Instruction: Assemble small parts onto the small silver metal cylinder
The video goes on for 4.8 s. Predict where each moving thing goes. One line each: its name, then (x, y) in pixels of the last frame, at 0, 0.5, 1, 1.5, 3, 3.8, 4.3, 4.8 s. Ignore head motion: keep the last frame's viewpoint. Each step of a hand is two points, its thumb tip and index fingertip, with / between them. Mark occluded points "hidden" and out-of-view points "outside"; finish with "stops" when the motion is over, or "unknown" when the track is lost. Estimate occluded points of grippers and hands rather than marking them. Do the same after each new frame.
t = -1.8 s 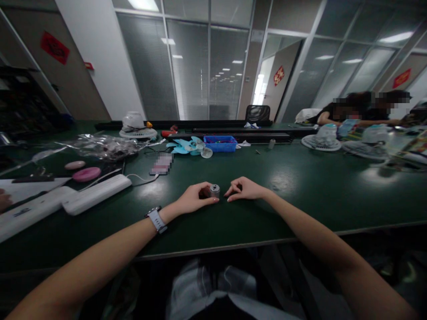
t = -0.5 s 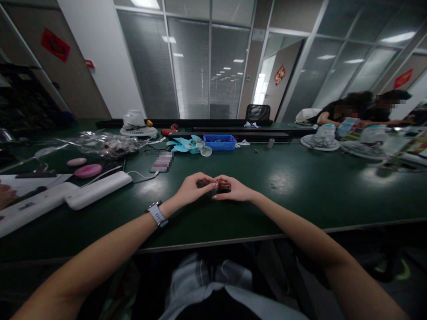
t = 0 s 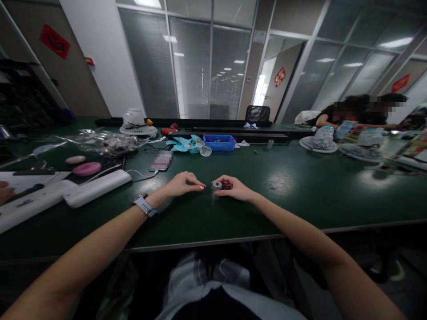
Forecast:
left hand: (204, 189)/(206, 187) (203, 197)/(206, 187) (215, 185)/(208, 177) (215, 185)/(210, 178) (207, 181)/(202, 173) (216, 187)/(217, 178) (204, 192)/(203, 178) (196, 200)/(201, 186)

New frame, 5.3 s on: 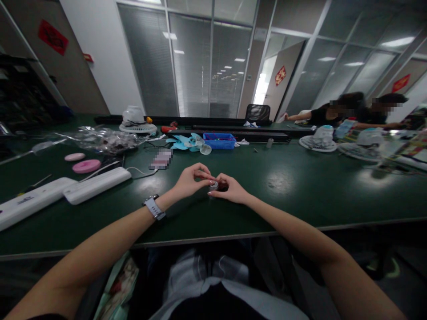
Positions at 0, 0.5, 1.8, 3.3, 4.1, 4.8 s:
left hand: (215, 183)/(209, 174) (215, 181)/(210, 175) (206, 182)/(205, 171) (216, 185)/(214, 178) (201, 186)/(196, 177) (200, 188)/(189, 179)

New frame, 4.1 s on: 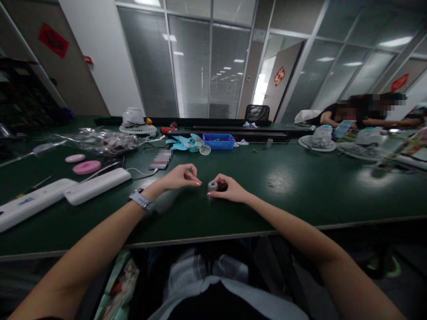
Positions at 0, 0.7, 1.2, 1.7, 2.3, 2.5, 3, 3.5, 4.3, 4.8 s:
left hand: (200, 186)/(196, 178) (200, 188)/(189, 179) (215, 184)/(207, 181) (216, 181)/(210, 174) (192, 199)/(198, 184) (195, 196)/(199, 185) (215, 185)/(211, 177) (206, 188)/(209, 170) (212, 198)/(212, 178) (212, 198)/(213, 181)
right hand: (211, 196)/(213, 186) (211, 196)/(213, 187) (212, 196)/(214, 187) (212, 196)/(215, 187) (211, 197)/(213, 187) (211, 196)/(213, 187) (211, 197)/(215, 188) (212, 193)/(208, 179) (228, 196)/(222, 191) (222, 187)/(221, 182)

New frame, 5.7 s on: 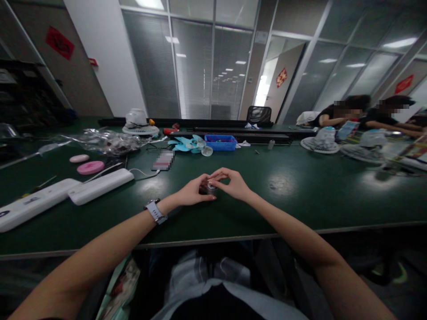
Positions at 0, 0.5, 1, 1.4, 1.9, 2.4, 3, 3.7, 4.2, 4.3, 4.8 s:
right hand: (212, 184)/(210, 178) (218, 177)/(217, 169) (220, 182)/(221, 172) (233, 198)/(225, 190) (222, 184)/(223, 177) (211, 185)/(213, 178) (220, 181)/(222, 173) (230, 197)/(234, 190) (214, 187)/(222, 183) (213, 187)/(221, 184) (215, 184)/(222, 182)

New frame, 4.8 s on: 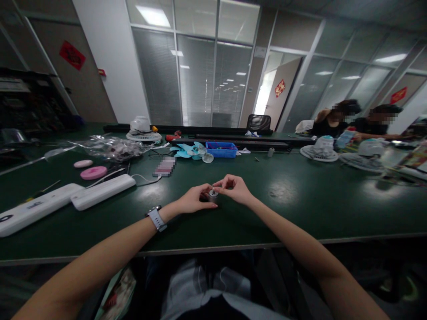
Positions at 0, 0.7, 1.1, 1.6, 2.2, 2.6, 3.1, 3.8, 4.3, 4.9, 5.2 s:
right hand: (216, 191)/(223, 189) (234, 203)/(238, 198) (232, 201)/(239, 195) (214, 191)/(226, 193) (215, 193)/(222, 190) (213, 196)/(217, 190) (233, 205)/(234, 199) (219, 190)/(229, 189) (214, 192)/(225, 193) (215, 192)/(219, 184) (220, 186)/(226, 182)

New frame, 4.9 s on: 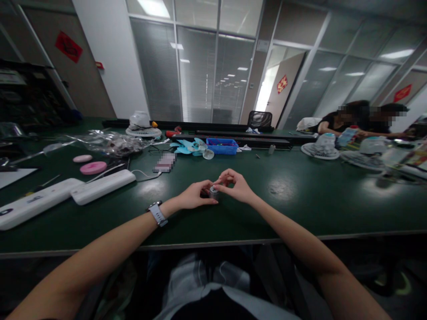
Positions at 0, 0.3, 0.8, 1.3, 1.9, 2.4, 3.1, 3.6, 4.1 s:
right hand: (215, 188)/(220, 180) (220, 182)/(226, 179) (235, 205)/(235, 195) (222, 185)/(230, 184) (218, 183)/(223, 175) (228, 189)/(234, 185) (227, 191)/(234, 187) (214, 188)/(217, 185) (214, 191)/(214, 178)

